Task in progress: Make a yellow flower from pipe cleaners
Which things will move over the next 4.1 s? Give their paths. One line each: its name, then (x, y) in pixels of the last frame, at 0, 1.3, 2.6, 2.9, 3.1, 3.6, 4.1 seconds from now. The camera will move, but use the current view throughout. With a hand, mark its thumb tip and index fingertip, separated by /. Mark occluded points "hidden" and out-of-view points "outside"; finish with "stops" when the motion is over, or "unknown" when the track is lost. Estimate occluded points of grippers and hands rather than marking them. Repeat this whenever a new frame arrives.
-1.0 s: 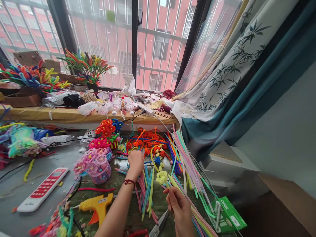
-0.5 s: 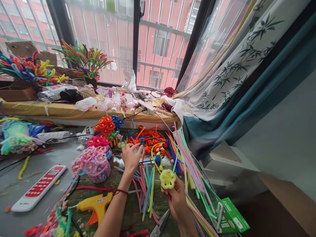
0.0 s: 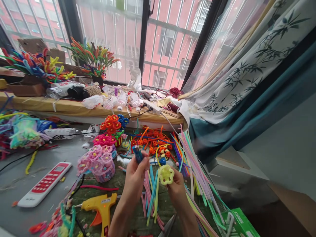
yellow pipe cleaner flower: (166, 175) (145, 153) (140, 154) (137, 155) (135, 155) (133, 157) (131, 157)
blue lighter: (138, 155) (131, 164) hidden (127, 170) stops
left hand: (147, 157)/(148, 156) (130, 164)/(139, 170) unknown
right hand: (164, 174)/(160, 182) (161, 144)/(160, 145) (145, 142)/(148, 147) unknown

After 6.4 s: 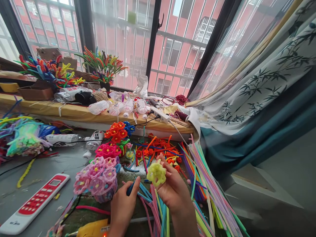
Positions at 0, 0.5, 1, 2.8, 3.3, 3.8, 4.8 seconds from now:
yellow pipe cleaner flower: (157, 174) (153, 187) (151, 174) (163, 170) (171, 163) (168, 160) (175, 164)
blue lighter: (130, 190) (127, 190) (128, 187) (130, 189) (136, 177) hidden hidden
left hand: (138, 180)/(139, 192) (137, 179)/(134, 195) (129, 181)/(128, 189) (138, 179)/(136, 191) (132, 181)/(134, 175) (160, 167)/(159, 156) (176, 170)/(174, 187)
right hand: (156, 154)/(161, 158) (179, 155)/(174, 162) (176, 154)/(171, 159) (167, 154)/(169, 158) (163, 158)/(170, 157) (164, 155)/(171, 158) (192, 163)/(180, 156)

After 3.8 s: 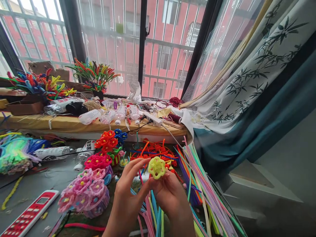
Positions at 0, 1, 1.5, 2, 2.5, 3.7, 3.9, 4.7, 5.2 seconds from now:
yellow pipe cleaner flower: (157, 168) (155, 174) (154, 181) (154, 183) (155, 183) (155, 169) (155, 169) (154, 180) (152, 194)
left hand: (148, 176)/(148, 164) (156, 180)/(155, 199) (151, 182)/(159, 191) (152, 179)/(159, 192) (148, 175)/(155, 188) (151, 176)/(151, 194) (152, 179)/(150, 197) (149, 176)/(151, 194) (149, 183)/(146, 199)
right hand: (152, 163)/(159, 165) (169, 173)/(161, 165) (163, 187)/(155, 168) (161, 191)/(157, 171) (151, 194)/(153, 170) (148, 176)/(148, 179) (147, 174)/(147, 180) (142, 195)/(148, 182) (138, 202)/(144, 178)

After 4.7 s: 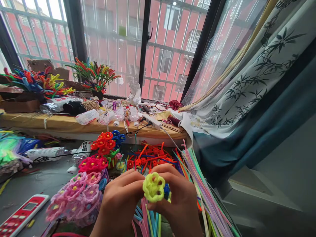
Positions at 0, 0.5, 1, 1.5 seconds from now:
yellow pipe cleaner flower: (154, 187) (151, 203) (151, 211) (151, 214)
left hand: (148, 182)/(149, 202) (148, 190)/(144, 208) (146, 191)/(147, 206) (147, 195)/(150, 209)
right hand: (140, 204)/(146, 189) (136, 213)/(143, 185) (137, 216)/(143, 191) (135, 223)/(144, 195)

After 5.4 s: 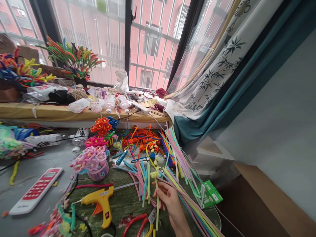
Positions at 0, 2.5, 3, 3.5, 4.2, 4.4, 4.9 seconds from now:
yellow pipe cleaner flower: (156, 174) (139, 138) stops
bunch of short yellow pipe cleaners: (149, 182) (149, 182) (151, 183) (158, 180) (154, 201) (154, 201) (167, 193)
right hand: (156, 187)/(152, 185) (147, 158)/(148, 156) (146, 175)/(148, 173) (154, 174)/(152, 181) (145, 198)/(147, 208) (145, 202)/(148, 212) (160, 188)/(162, 199)

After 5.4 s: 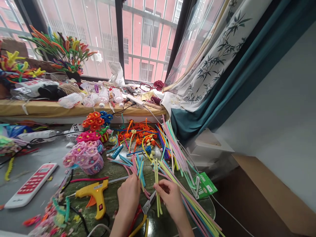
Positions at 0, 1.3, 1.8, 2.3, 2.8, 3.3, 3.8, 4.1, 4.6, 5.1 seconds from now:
bunch of short yellow pipe cleaners: (157, 188) (148, 189) (143, 195) (143, 198) (142, 200) (142, 202) (141, 203) (140, 203) (140, 204) (140, 207)
left hand: (137, 180)/(138, 183) (146, 188)/(147, 195) (145, 185)/(143, 193) (142, 181)/(141, 195) (142, 185)/(141, 192) (141, 186)/(137, 194) (139, 186)/(136, 195) (138, 185)/(135, 195) (140, 188)/(140, 192) (141, 190)/(137, 199)
right hand: (153, 183)/(155, 193) (144, 185)/(144, 193) (136, 196)/(139, 203) (138, 201)/(140, 205) (140, 203)/(141, 208) (138, 205)/(139, 210) (139, 208)/(138, 212) (139, 208)/(139, 214) (138, 209)/(138, 214) (138, 217)/(140, 220)

